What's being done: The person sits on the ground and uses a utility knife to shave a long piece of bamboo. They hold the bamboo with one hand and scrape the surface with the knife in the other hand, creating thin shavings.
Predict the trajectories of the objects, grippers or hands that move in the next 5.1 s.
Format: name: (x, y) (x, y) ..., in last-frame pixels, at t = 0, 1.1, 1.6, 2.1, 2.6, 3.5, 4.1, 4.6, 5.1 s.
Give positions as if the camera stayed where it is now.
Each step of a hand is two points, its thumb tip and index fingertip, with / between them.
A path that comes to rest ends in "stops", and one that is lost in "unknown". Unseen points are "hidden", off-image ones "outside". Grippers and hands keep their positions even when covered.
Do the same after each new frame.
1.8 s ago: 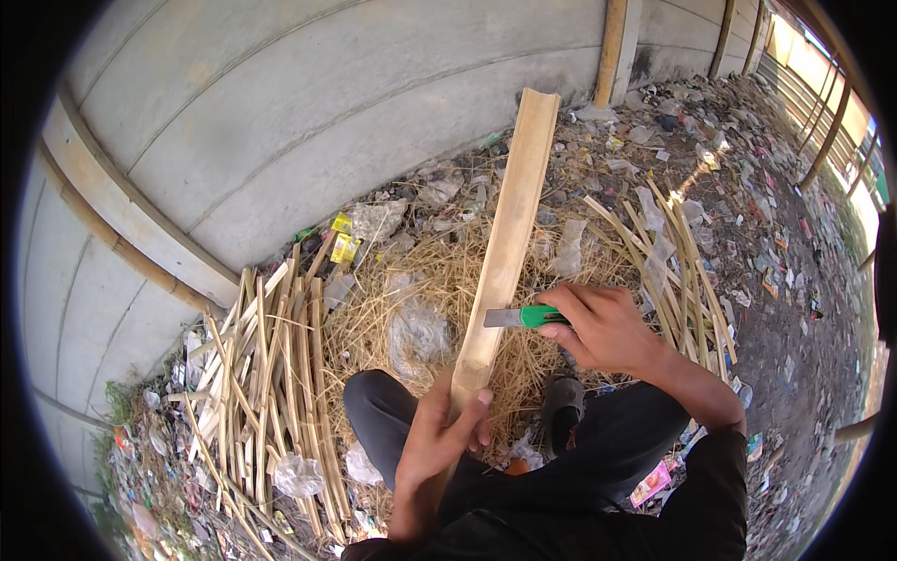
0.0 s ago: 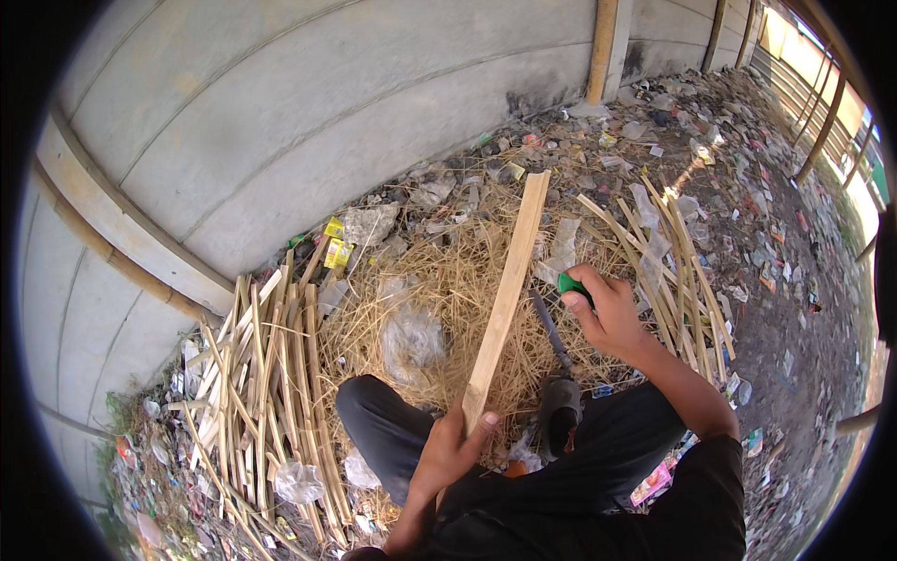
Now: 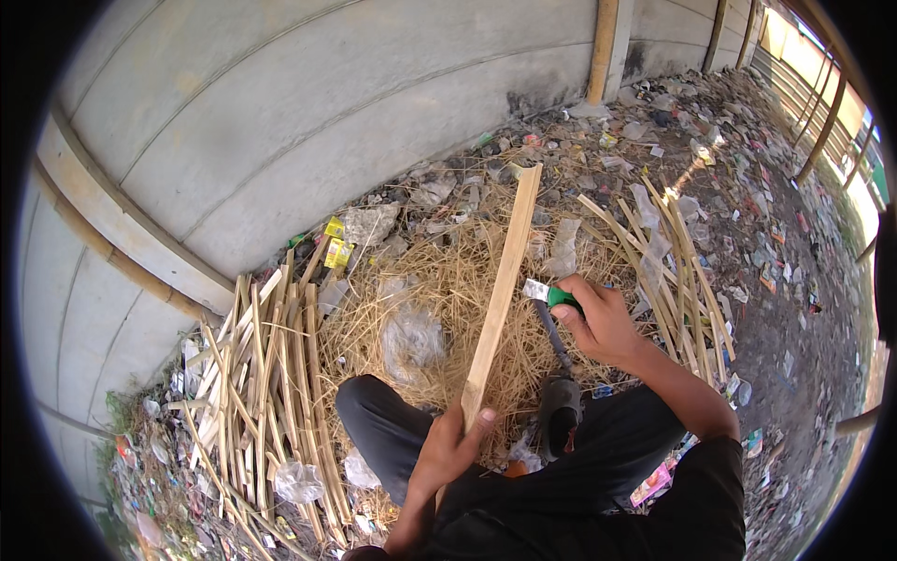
long split bamboo slat: (493, 325) (493, 303) (492, 304) (497, 295) (495, 330) (501, 287) (495, 309) (489, 374) (507, 352)
green utility knife: (563, 299) (518, 368) (535, 346) (517, 370) (554, 301) (514, 369) (544, 308) (608, 219) (597, 263)
left hand: (492, 411)/(475, 391) (497, 398)/(472, 379) (483, 402)/(453, 386) (504, 395)/(462, 379) (484, 410)/(457, 403) (498, 388)/(462, 387) (490, 402)/(458, 405) (482, 441)/(456, 438) (492, 427)/(472, 410)
right hand: (549, 314)/(556, 293) (509, 378)/(516, 357) (523, 356)/(530, 335) (505, 387)/(515, 365) (548, 295)/(557, 281) (502, 385)/(512, 363) (529, 320)/(541, 302) (597, 222)/(600, 221) (561, 275)/(554, 272)

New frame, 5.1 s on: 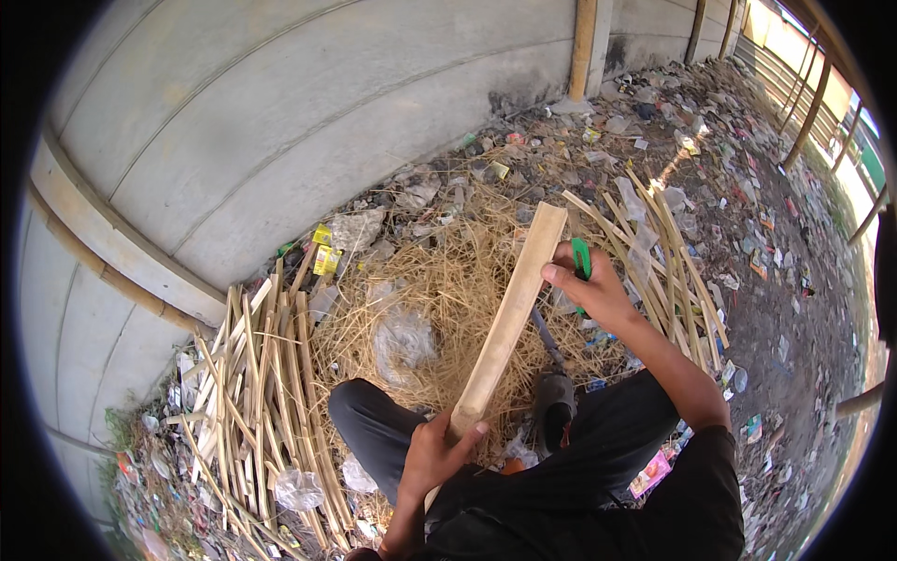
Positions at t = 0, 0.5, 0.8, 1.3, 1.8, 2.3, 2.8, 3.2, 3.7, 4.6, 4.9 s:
long split bamboo slat: (496, 351) (489, 344) (486, 322) (487, 312) (485, 314) (489, 355) (474, 335) (476, 321) (481, 323) (474, 376) (453, 352)
green utility knife: (580, 258) (571, 261) (526, 343) (519, 343) (524, 333) (589, 217) (520, 348) (513, 359) (512, 355) (599, 220) (549, 277)
left hand: (484, 426)/(464, 410) (480, 393)/(484, 398) (478, 386)/(479, 388) (480, 383)/(477, 395) (477, 390)/(474, 393) (475, 421)/(474, 423) (470, 401)/(474, 414) (473, 394)/(478, 403) (477, 395)/(482, 405) (464, 441)/(467, 452) (451, 409)/(456, 420)
right hand: (544, 271)/(538, 269) (552, 277)/(551, 277) (511, 361)/(514, 334) (502, 359)/(516, 336) (504, 349)/(520, 326) (564, 235)/(575, 225) (503, 363)/(516, 341) (493, 377)/(506, 355) (493, 374)/(507, 350) (583, 223)/(590, 221) (542, 282)/(535, 276)

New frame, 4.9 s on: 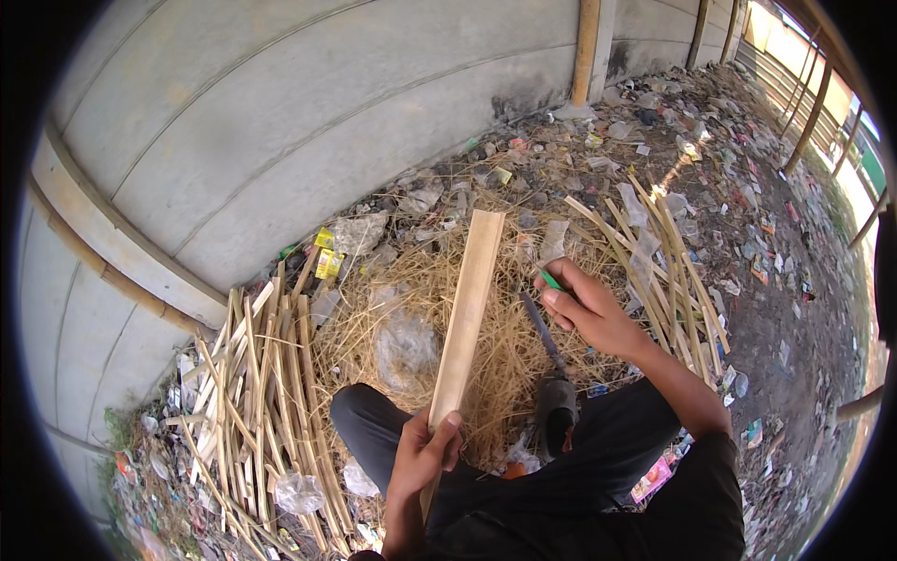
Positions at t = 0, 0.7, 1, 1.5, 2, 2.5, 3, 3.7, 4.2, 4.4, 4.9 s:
long split bamboo slat: (457, 358) (448, 356) (442, 355) (429, 353) (433, 352) (437, 351) (440, 353) (446, 349) (472, 325) (473, 316) (487, 312)
green utility knife: (554, 283) (554, 279) (553, 285) (551, 278) (549, 291) (550, 283) (553, 280) (550, 286) (519, 360) (513, 366) (509, 374)
left hand: (455, 414)/(460, 425) (448, 410)/(452, 422) (445, 410)/(449, 422) (436, 406)/(440, 416) unknown
right hand: (548, 288)/(540, 283) (563, 291)/(542, 242) (566, 297)/(537, 250) (564, 291)/(541, 254) (563, 305)/(541, 267) (563, 294)/(541, 283) (562, 294)/(541, 274) (558, 305)/(535, 272) (516, 376)/(513, 348) (508, 384)/(505, 355) (500, 393)/(509, 367)

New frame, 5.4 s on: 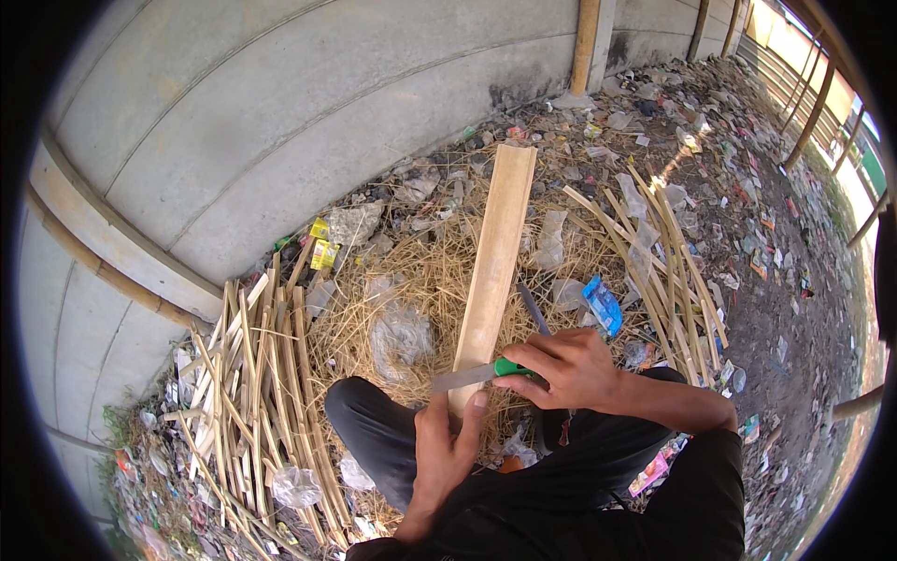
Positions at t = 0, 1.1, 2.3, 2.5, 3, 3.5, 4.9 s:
long split bamboo slat: (485, 307) (464, 362) (497, 363) (497, 386) (497, 370) (508, 357) (495, 402)
green utility knife: (509, 367) (572, 284) (519, 389) (579, 310) (529, 383) (517, 395) (650, 268)
left hand: (479, 396)/(470, 386) (455, 424)/(455, 420) (477, 430)/(478, 444) (474, 444)/(479, 446) (476, 425)/(473, 423) (491, 420)/(476, 417) (474, 454)/(463, 444)
right hand: (499, 386)/(510, 360) (554, 296)/(565, 279) (511, 395)/(527, 376) (566, 314)/(579, 302) (519, 390)/(533, 372) (505, 408)/(520, 390) (636, 272)/(640, 270)

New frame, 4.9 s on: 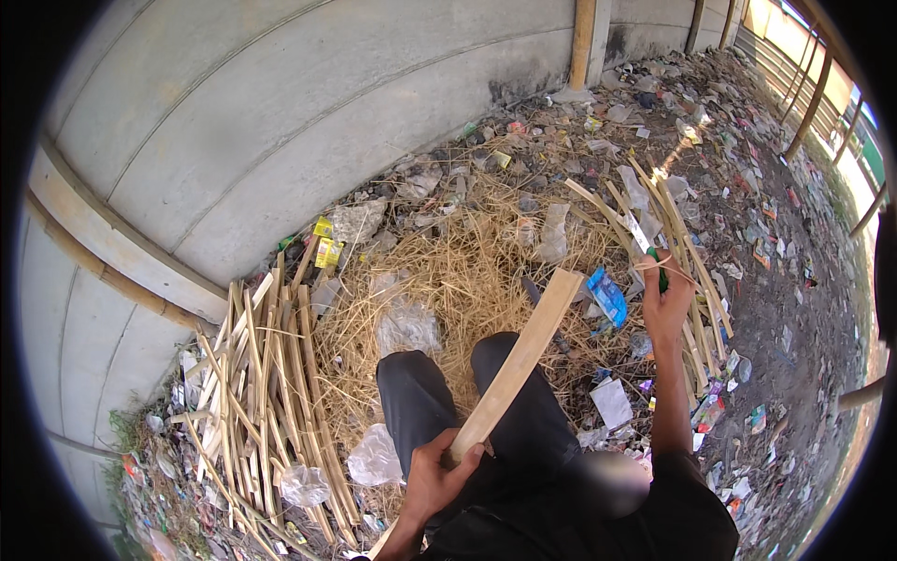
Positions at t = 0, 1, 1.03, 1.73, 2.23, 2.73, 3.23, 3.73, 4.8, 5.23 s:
long split bamboo slat: (502, 393) (513, 339) (513, 339) (514, 356) (464, 363) (462, 355) stops
green utility knife: (653, 257) (534, 386) (534, 386) (586, 335) (579, 306) (579, 317) (579, 319) (582, 320) (575, 331) (573, 323)
left hand: (482, 446)/(471, 436) (497, 419)/(481, 424) (497, 419)/(482, 424) (497, 434)/(486, 437) (461, 424)/(457, 433) (459, 417)/(455, 427) stops
right hand: (639, 260)/(644, 259) (517, 403)/(537, 381) (517, 403)/(537, 381) (565, 343)/(584, 331) (589, 312)/(578, 293) (581, 334)/(565, 316) (581, 340)/(569, 306) (582, 332)/(558, 322) (573, 334)/(561, 356) (572, 331)/(557, 344)

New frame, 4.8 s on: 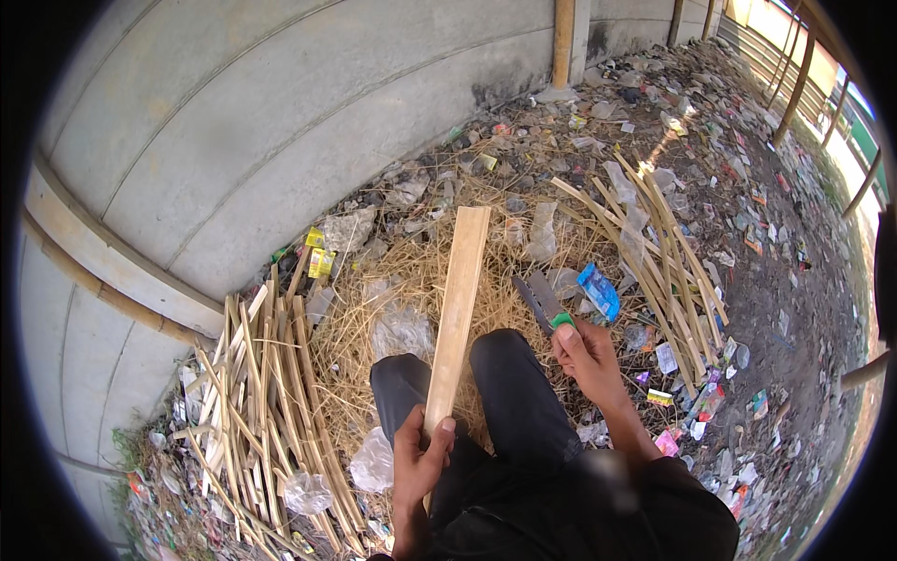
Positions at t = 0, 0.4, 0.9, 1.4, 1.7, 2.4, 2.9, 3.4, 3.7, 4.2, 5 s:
long split bamboo slat: (448, 353) (446, 353) (445, 354) (444, 356) (444, 356) (444, 356) (448, 354) (448, 353) (448, 353) (474, 335) (487, 334)
green utility knife: (563, 324) (560, 316) (550, 320) (555, 324) (553, 321) (551, 331) (548, 335) (548, 331) (556, 330) (520, 373) (517, 381)
left hand: (449, 416)/(447, 426) (447, 416)/(445, 425) (447, 416)/(445, 426) (446, 417)/(444, 426) (446, 416)/(444, 427) (446, 418)/(444, 428) (446, 417)/(445, 427) (447, 416)/(447, 425) (448, 415)/(446, 426) (473, 405)/(457, 408) (483, 407)/(460, 417)
right hand: (561, 327)/(551, 349) (560, 324)/(547, 338) (561, 328)/(537, 314) (560, 327)/(535, 317) (553, 343)/(539, 301) (554, 353)/(537, 307) (554, 357)/(534, 310) (554, 361)/(538, 303) (557, 367)/(549, 295) (514, 388)/(512, 361) (506, 394)/(513, 372)

